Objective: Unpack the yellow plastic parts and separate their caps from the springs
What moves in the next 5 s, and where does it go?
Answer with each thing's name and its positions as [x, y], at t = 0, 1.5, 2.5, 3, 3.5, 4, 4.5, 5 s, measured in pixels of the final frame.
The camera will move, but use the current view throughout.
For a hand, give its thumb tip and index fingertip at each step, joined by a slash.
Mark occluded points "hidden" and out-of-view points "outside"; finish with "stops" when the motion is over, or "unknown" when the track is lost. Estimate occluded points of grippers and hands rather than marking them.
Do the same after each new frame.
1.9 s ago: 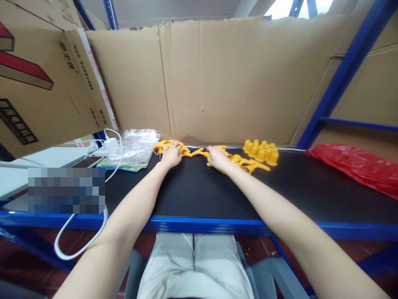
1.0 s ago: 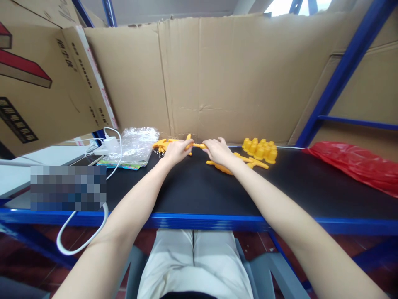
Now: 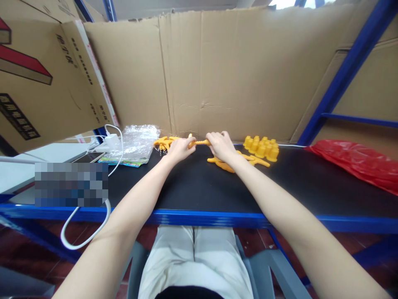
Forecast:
yellow T-handle corkscrew: [193, 142] [176, 137] [176, 141] hidden hidden hidden hidden hidden
yellow bell-shaped cap: hidden [217, 143] [222, 136] [235, 138] [247, 139] [257, 141] [256, 141] [249, 141]
yellow T-handle corkscrew: [261, 162] [261, 162] [261, 162] [252, 160] [246, 158] [242, 157] stops
yellow bell-shaped cap: hidden hidden hidden [234, 163] [227, 163] [220, 163] stops
yellow T-handle corkscrew: hidden hidden hidden [226, 167] [219, 167] [212, 167] stops
left hand: [194, 146]/[195, 141] [175, 141]/[180, 139] [189, 148]/[187, 141] [209, 160]/[212, 156] [208, 157]/[205, 162] [205, 156]/[203, 161] stops
right hand: [209, 143]/[207, 141] [217, 144]/[217, 141] [220, 137]/[223, 134] unknown

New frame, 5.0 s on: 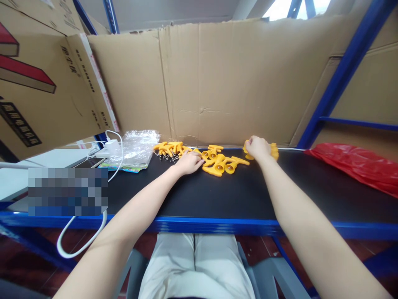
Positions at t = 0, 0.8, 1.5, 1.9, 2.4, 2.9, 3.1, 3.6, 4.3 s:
yellow T-handle corkscrew: [241, 161] [234, 151] [201, 145] [199, 150] [198, 147] [198, 148] [199, 147] [198, 147] [195, 148]
yellow bell-shaped cap: [231, 167] [243, 163] [213, 151] hidden hidden hidden hidden hidden hidden
left hand: [204, 161]/[202, 165] [203, 157]/[204, 158] [202, 154]/[204, 140] [200, 154]/[198, 145] [197, 152]/[198, 144] [196, 152]/[196, 143] [195, 152]/[197, 138] [194, 153]/[196, 140] [196, 153]/[194, 139]
right hand: [247, 143]/[249, 145] [234, 156]/[238, 154] [209, 151]/[210, 151] [207, 150]/[207, 150] [209, 149]/[209, 148] [208, 149]/[208, 148] [208, 150]/[208, 149] [207, 153]/[207, 153] [209, 147]/[208, 148]

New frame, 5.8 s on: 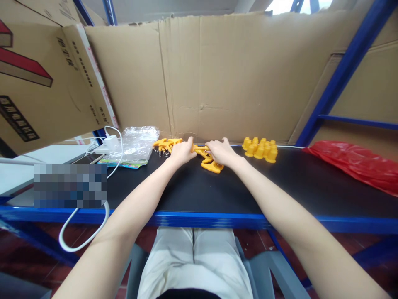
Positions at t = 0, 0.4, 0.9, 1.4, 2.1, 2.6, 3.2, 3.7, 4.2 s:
yellow T-handle corkscrew: [195, 148] [195, 147] [196, 147] [194, 145] [188, 144] [181, 140] [176, 144] stops
yellow bell-shaped cap: hidden hidden hidden [211, 145] [213, 145] [212, 146] [212, 146] [247, 143] hidden
left hand: [193, 153]/[192, 141] [195, 151]/[193, 138] [194, 151]/[193, 137] [195, 150]/[192, 137] [188, 148]/[186, 136] [181, 144]/[184, 140] [178, 152]/[183, 147] [182, 149]/[182, 147] [181, 149]/[180, 147]
right hand: [209, 151]/[208, 149] [213, 146]/[209, 146] [208, 150]/[209, 149] [210, 148]/[209, 143] [215, 147]/[213, 143] [211, 148]/[211, 145] [210, 149]/[211, 145] [243, 149]/[250, 146] unknown

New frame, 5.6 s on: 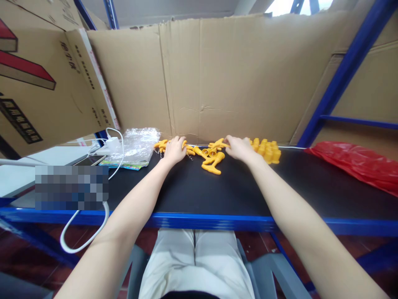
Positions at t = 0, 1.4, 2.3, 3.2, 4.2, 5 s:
yellow T-handle corkscrew: [221, 145] [197, 146] [195, 149] [197, 151] [176, 141] [174, 142]
yellow bell-shaped cap: [229, 148] [212, 145] hidden hidden hidden [269, 156]
left hand: [185, 147]/[187, 140] [197, 150]/[196, 144] [195, 153]/[194, 147] [195, 156]/[194, 152] [177, 147]/[182, 143] [183, 148]/[181, 141]
right hand: [228, 147]/[226, 143] [213, 145]/[210, 144] [212, 148]/[209, 149] [212, 153]/[209, 151] unknown

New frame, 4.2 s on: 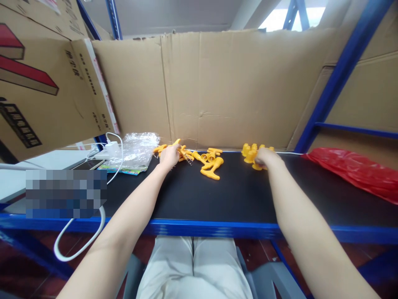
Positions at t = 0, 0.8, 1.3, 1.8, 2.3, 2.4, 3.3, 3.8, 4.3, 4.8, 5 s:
yellow T-handle corkscrew: [211, 174] [211, 174] [211, 175] [208, 169] [198, 156] [197, 156] [199, 157] [195, 154] [184, 147] [173, 145] [172, 145]
yellow bell-shaped cap: [218, 162] [218, 162] [220, 164] [221, 162] hidden hidden hidden [219, 154] [249, 156] stops
left hand: [176, 151]/[181, 148] [182, 153]/[180, 146] [184, 156]/[185, 149] [188, 152]/[189, 151] [199, 160]/[200, 153] [197, 159]/[198, 152] [199, 160]/[198, 153] [196, 158]/[194, 152] [183, 151]/[181, 150] [174, 150]/[176, 146] [172, 150]/[175, 146]

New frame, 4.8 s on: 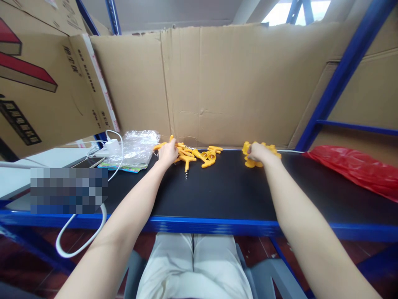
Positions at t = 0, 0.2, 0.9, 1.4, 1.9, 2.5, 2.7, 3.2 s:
yellow corkscrew with cap: [207, 161] [207, 161] [207, 161] [206, 161] [207, 162] [208, 141] [209, 138] [209, 145]
left hand: [174, 148]/[176, 143] [172, 148]/[176, 144] [178, 150]/[179, 145] [182, 151]/[182, 138] [185, 150]/[185, 147] [195, 148]/[195, 147] [202, 151]/[201, 146] [198, 153]/[198, 147]
right hand: [245, 156]/[247, 153] [248, 158]/[249, 156] [223, 154]/[222, 152] [208, 165]/[203, 163] [209, 168]/[210, 164] [213, 147]/[210, 141] [206, 146]/[207, 141] [204, 148]/[207, 145]

